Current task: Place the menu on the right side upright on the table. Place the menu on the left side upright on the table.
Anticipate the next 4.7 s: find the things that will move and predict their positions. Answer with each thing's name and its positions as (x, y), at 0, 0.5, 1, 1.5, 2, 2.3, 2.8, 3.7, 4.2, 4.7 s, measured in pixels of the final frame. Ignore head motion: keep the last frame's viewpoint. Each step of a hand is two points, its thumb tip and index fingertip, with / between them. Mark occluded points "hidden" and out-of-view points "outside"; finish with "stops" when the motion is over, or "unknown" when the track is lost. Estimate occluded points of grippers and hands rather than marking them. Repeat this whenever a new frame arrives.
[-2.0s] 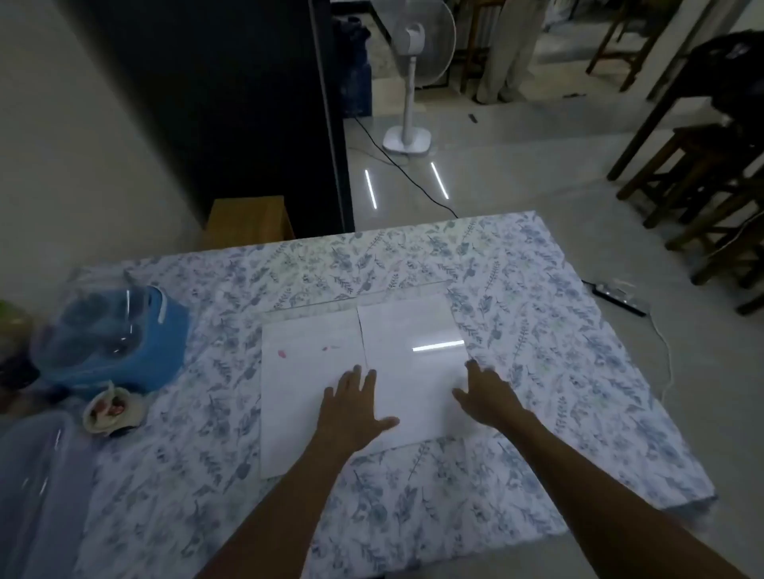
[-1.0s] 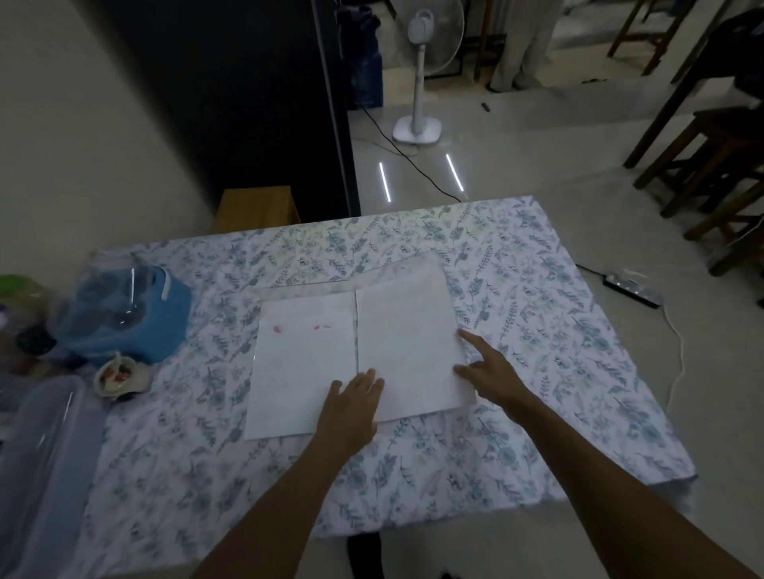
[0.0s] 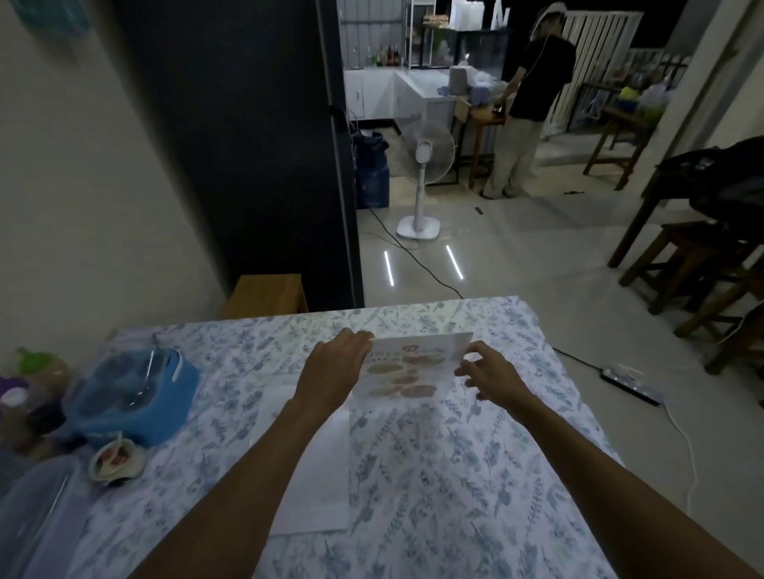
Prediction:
Thai food menu in clear stand: (408, 368) (400, 345) stops
Chinese food menu in clear stand: (310, 460) (310, 460) (310, 460) (310, 460) (310, 460) (310, 460) (310, 460) (260, 513) (248, 478) (263, 397)
left hand: (367, 367)/(367, 346) (369, 318)/(362, 301) (370, 317)/(363, 287) (356, 348)/(334, 315) (284, 454)/(260, 429) (273, 484)/(248, 459) (264, 504)/(246, 480) (175, 549)/(182, 531) (165, 491)/(166, 465) (207, 378)/(200, 379)
right hand: (460, 358)/(459, 356) (445, 330)/(444, 326) (446, 328)/(445, 323) (431, 364)/(437, 361) (362, 440)/(366, 435) (338, 467)/(344, 462) (339, 487)/(353, 476) (349, 520)/(342, 503) (340, 452)/(328, 437) (314, 371)/(317, 370)

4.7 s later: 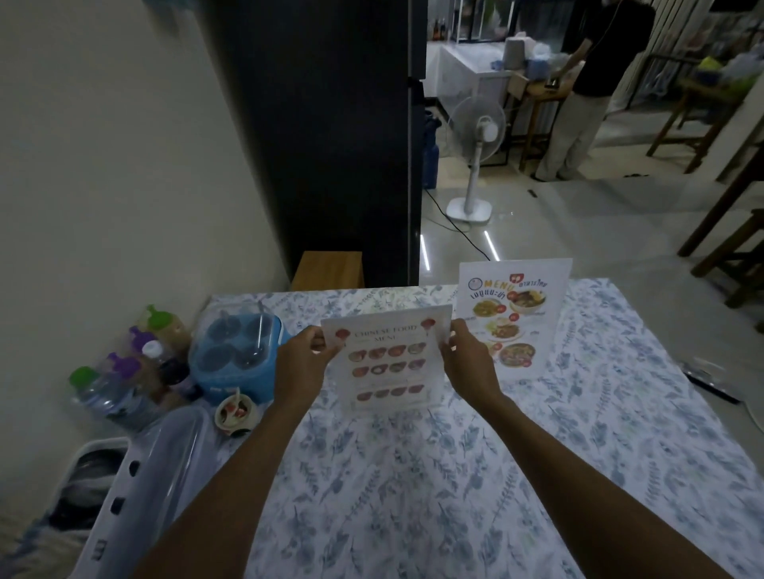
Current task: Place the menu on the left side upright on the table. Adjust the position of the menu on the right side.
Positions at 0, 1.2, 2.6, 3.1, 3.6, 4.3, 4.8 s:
Thai food menu in clear stand: (510, 320) (510, 320) (510, 320) (510, 320) (510, 320) (506, 314) (557, 290)
left hand: (341, 339)/(333, 340) (346, 372)/(338, 367) (506, 413)/(471, 396) (489, 367)/(452, 349) (483, 358)/(441, 339) (482, 342)/(457, 337) (534, 312)/(511, 308)
right hand: (440, 338)/(443, 338) (434, 339)/(433, 339) (596, 409)/(603, 392) (560, 373)/(569, 360) (552, 362)/(562, 350) (539, 347)/(538, 336) (589, 324)/(585, 314)

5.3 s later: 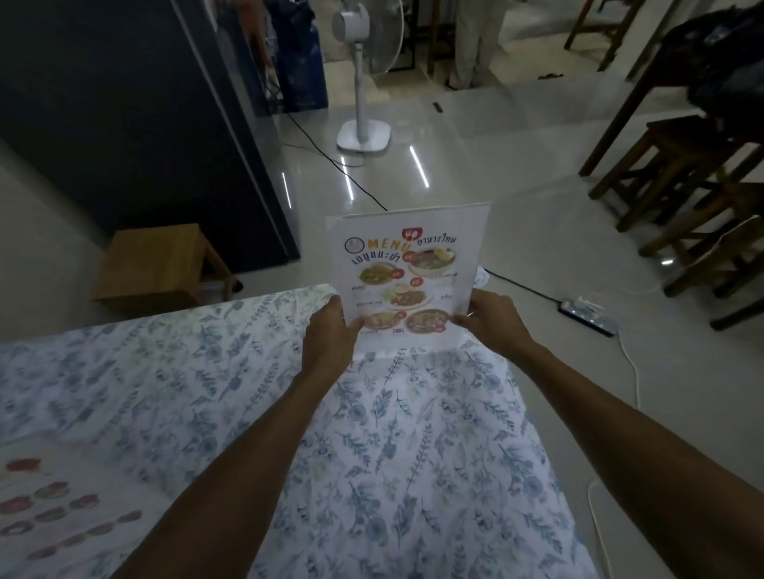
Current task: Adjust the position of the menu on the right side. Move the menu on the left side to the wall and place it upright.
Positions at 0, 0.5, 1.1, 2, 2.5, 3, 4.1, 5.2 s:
Thai food menu in clear stand: (407, 282) (411, 229) (409, 226) (413, 230) (413, 230) (413, 230) (413, 230) hidden
Chinese food menu in clear stand: (54, 513) (54, 513) (54, 513) (54, 513) (54, 513) (54, 513) (52, 431) outside
left hand: (365, 315)/(351, 304) (372, 265)/(358, 260) (375, 263)/(361, 251) (317, 382)/(293, 355) outside/(94, 556) outside outside outside
right hand: (450, 318)/(453, 303) (450, 265)/(457, 254) (451, 263)/(462, 253) (396, 369)/(399, 352) (239, 558)/(245, 529) (155, 570)/(177, 516) (142, 462)/(160, 437) outside

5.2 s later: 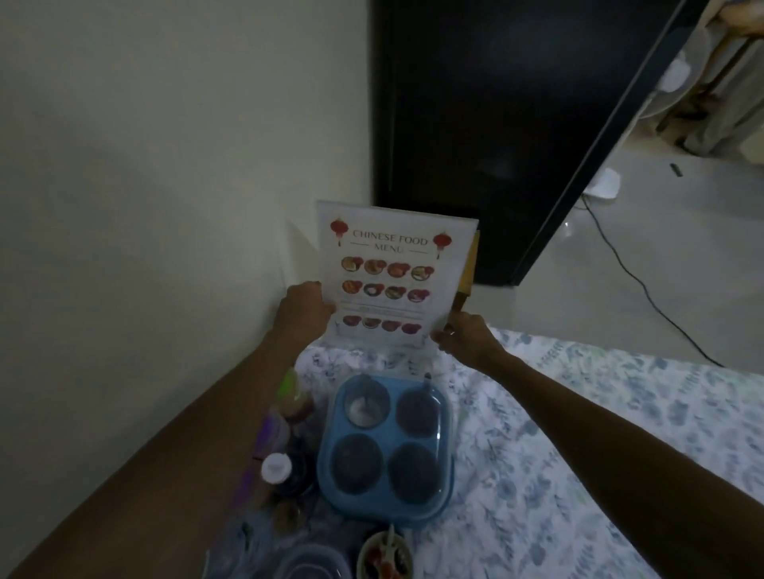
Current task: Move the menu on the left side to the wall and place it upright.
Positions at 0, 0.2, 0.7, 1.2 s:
Chinese food menu in clear stand: (387, 279) (362, 271) (350, 267) (351, 268)
left hand: (336, 305)/(324, 304) (315, 308)/(303, 313) (336, 318)/(321, 328) (340, 306)/(325, 307)
right hand: (439, 331)/(436, 325) (413, 322)/(412, 312) (404, 324)/(402, 314) (400, 328)/(402, 314)

